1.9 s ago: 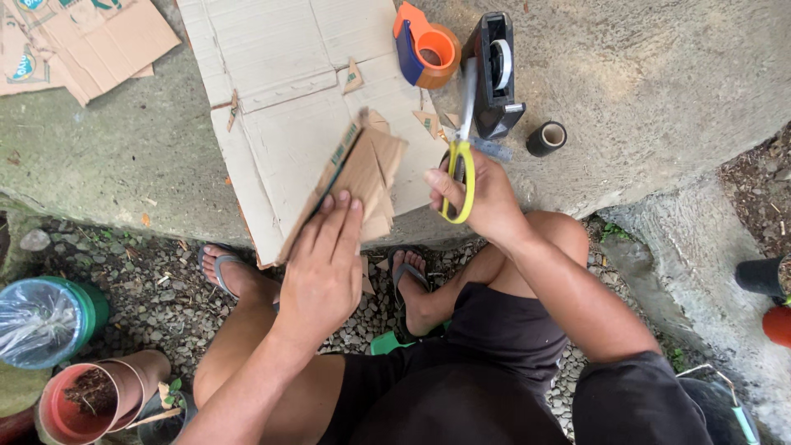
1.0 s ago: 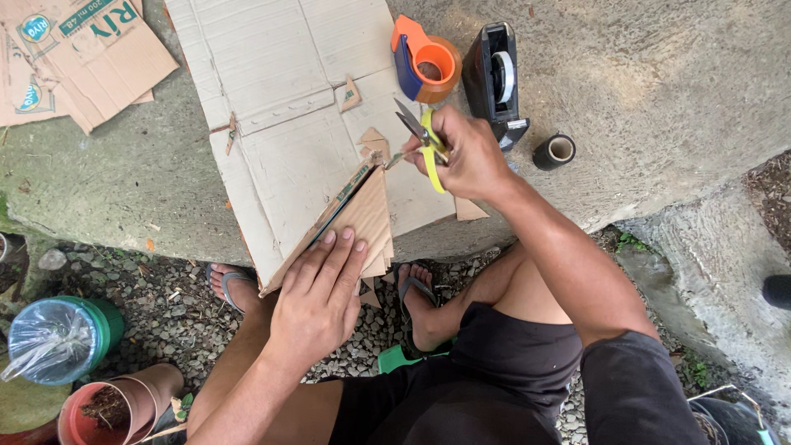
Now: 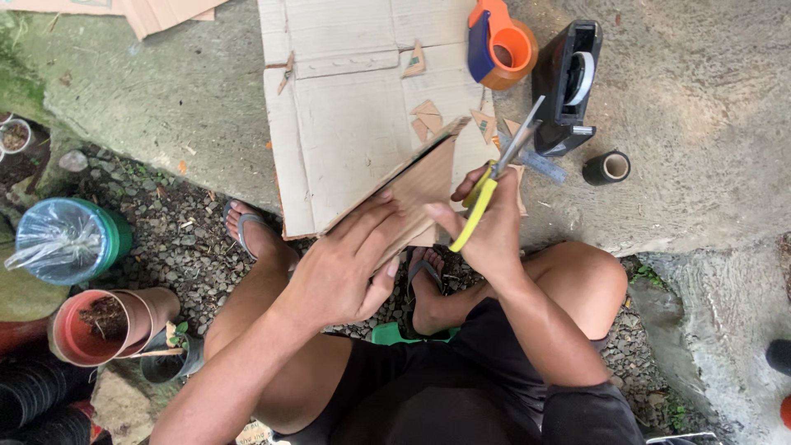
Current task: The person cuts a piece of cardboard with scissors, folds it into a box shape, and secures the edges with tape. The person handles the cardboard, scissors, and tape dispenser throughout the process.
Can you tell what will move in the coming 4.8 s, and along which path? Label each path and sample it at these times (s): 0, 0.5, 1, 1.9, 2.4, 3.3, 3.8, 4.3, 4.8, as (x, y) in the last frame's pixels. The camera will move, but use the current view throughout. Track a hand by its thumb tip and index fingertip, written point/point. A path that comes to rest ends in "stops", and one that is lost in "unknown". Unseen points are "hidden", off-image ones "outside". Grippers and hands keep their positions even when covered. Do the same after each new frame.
yellow-handled scissors: (494, 176) (474, 174) (498, 244) (488, 313) (455, 256) (431, 255) (427, 254) (410, 257) (413, 254)
folded cardboard box with orange tape: (405, 188) (397, 202) (398, 210) (379, 185) (387, 195) (392, 193) (395, 194) (404, 199) (408, 198)
left hand: (392, 264)/(401, 216) (358, 205)/(361, 98) (368, 206)/(363, 184) (355, 213)/(355, 160) (361, 222)/(370, 165) (359, 218)/(365, 172) (362, 220)/(368, 174) (366, 223)/(372, 188) (371, 219)/(375, 188)
right hand: (428, 209)/(477, 181) (414, 206)/(459, 186) (477, 275)/(474, 240) (486, 366)/(507, 329) (443, 275)/(485, 282) (419, 265)/(465, 283) (413, 273)/(461, 284) (393, 271)/(454, 294) (399, 270)/(454, 285)

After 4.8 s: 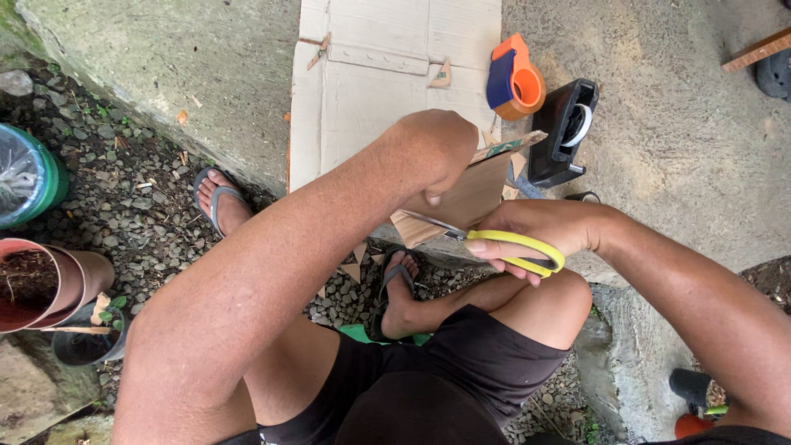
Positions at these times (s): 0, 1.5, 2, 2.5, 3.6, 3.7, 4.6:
yellow-handled scissors: (475, 237) (461, 239) (459, 239) (440, 283) (543, 179) stops
folded cardboard box with orange tape: (465, 188) (464, 187) (466, 189) (471, 194) (462, 183) (460, 179) (454, 166)
left hand: (425, 201)/(432, 173) (429, 184)/(429, 172) (427, 184)/(433, 172) (449, 161)/(440, 165) (430, 194)/(455, 138) (431, 191)/(461, 136) (429, 180)/(415, 140)
right hand: (470, 248)/(507, 271) (445, 247)/(482, 270) (444, 249)/(476, 271) (433, 310)/(457, 305) (469, 241)/(490, 199) (469, 233)/(486, 194) (461, 217)/(478, 182)

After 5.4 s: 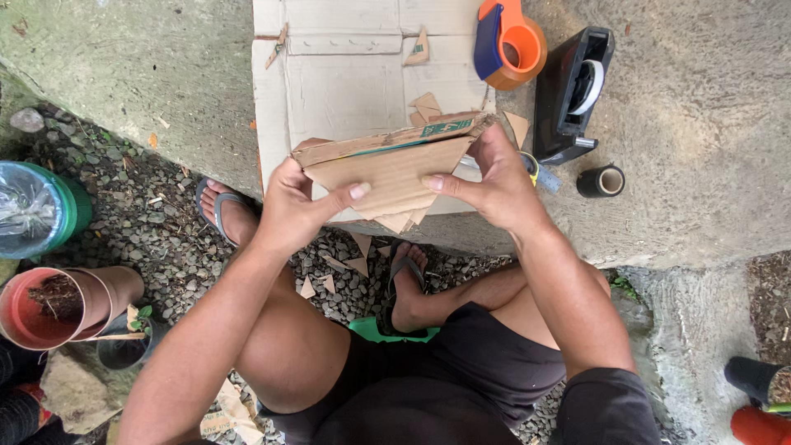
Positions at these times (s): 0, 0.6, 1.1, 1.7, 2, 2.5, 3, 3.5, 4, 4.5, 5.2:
folded cardboard box with orange tape: (393, 169) (390, 165) (387, 167) (388, 176) (388, 182) (380, 187) (405, 184) (411, 182) (430, 229) (406, 254) (428, 425)
left hand: (362, 190)/(349, 153) (351, 168)/(348, 147) (341, 168)/(335, 143) (339, 187)/(344, 159) (340, 194)/(349, 173) (332, 236)/(345, 178) (423, 244)/(412, 144) (428, 222)/(416, 137) (391, 241)/(373, 135) (353, 238)/(349, 173) (390, 369)/(416, 306)
right hand: (428, 182)/(450, 124) (426, 172)/(437, 124) (427, 167)/(441, 122) (431, 186)/(436, 142) (432, 186)/(428, 158) (434, 200)/(423, 165) (436, 197)/(430, 158) (441, 200)/(442, 160) (474, 257)/(485, 203) (597, 253)/(600, 231) (447, 345)/(452, 319)

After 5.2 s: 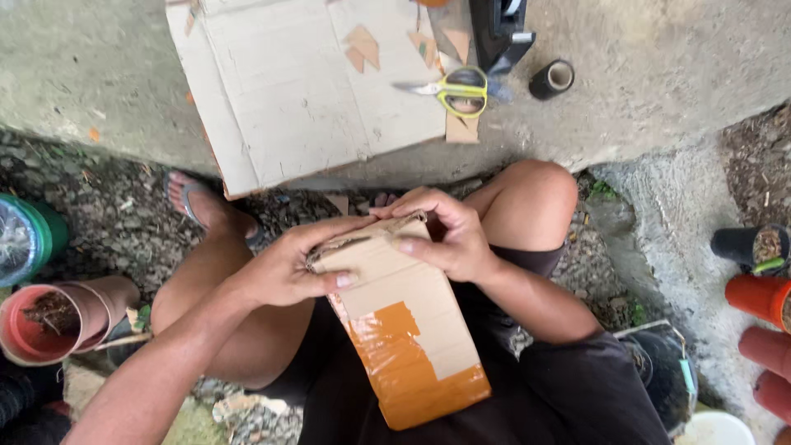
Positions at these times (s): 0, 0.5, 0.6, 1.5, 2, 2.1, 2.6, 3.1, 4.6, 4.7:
yellow-handled scissors: (449, 90) (449, 90) (461, 86) (482, 73) (475, 177) (475, 185) (499, 205) (490, 218) (486, 231) (484, 230)
folded cardboard box with orange tape: (398, 319) (395, 283) (387, 262) (343, 273) (349, 324) (355, 329) (367, 343) (369, 353) (372, 374) (371, 374)
left hand: (353, 278)/(370, 218) (350, 243)/(362, 189) (338, 226)/(345, 174) (268, 211)/(287, 140) (283, 289)/(319, 188) (289, 293)/(326, 192) (306, 300)/(346, 205) (317, 311)/(356, 221) (334, 339)/(373, 240) (333, 339)/(372, 240)
right hand: (402, 244)/(400, 215) (433, 163)/(429, 142) (462, 113)/(456, 84) (486, 115)/(501, 72) (497, 202)/(508, 125) (496, 208)/(511, 137) (507, 225)/(530, 183) (488, 251)/(533, 186) (510, 232)/(530, 197) (509, 229)/(526, 198)

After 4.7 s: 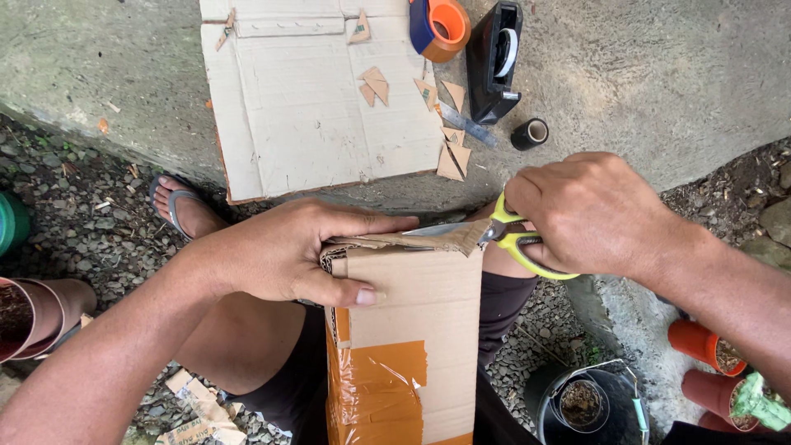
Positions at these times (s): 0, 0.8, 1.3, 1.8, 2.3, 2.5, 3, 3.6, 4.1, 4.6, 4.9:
yellow-handled scissors: (497, 230) (485, 236) (474, 227) (512, 109) (407, 81) (394, 85) (387, 69) (374, 60) (343, 73) (341, 74) (449, 98)
folded cardboard box with orange tape: (403, 340) (404, 339) (405, 336) (380, 212) (329, 120) (322, 117) (323, 127) (350, 145) (346, 168) (354, 171) (358, 165)
left hand: (376, 303)/(407, 227) (385, 303)/(419, 226) (386, 297)/(417, 224) (366, 253)/(392, 163) (356, 156)/(346, 82) (351, 150)/(336, 79) (321, 125)/(332, 94) (363, 159)/(361, 147) (322, 206)/(393, 154) (359, 218)/(401, 141) (384, 206)/(383, 117)
right hand: (516, 232)/(533, 205) (504, 228)/(514, 197) (502, 228)/(512, 196) (472, 134)/(508, 110) (361, 93)/(392, 81) (350, 90)/(379, 76) (351, 92)/(369, 70) (351, 98)/(348, 64) (332, 105)/(323, 75) (329, 110)/(324, 87) (426, 99)/(420, 96)

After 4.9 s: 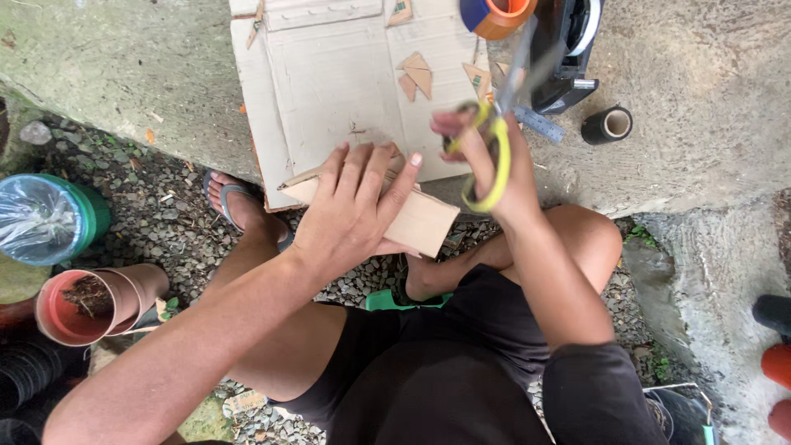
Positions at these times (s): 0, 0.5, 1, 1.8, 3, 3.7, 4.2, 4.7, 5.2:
yellow-handled scissors: (497, 121) (484, 215) (485, 254) (460, 278) (456, 279) (458, 281) (457, 274) (457, 272) (456, 267)
folded cardboard box with orange tape: (383, 208) (392, 199) (421, 192) (411, 195) (398, 199) (397, 203) stops
left hand: (413, 249)/(411, 154) (415, 213)/(392, 131) (422, 198)/(399, 128) (410, 214)/(382, 156) (404, 226)/(377, 172) (401, 225)/(378, 170) (401, 227)/(376, 172) (402, 228)/(377, 173) (395, 228)/(378, 176)
right hand: (466, 127)/(461, 115) (439, 237)/(454, 203) (468, 268)/(465, 235) (439, 304)/(471, 274) (434, 295)/(473, 283) (438, 315)/(476, 280) (433, 295)/(478, 283) (439, 306)/(468, 274) (435, 303)/(470, 269)

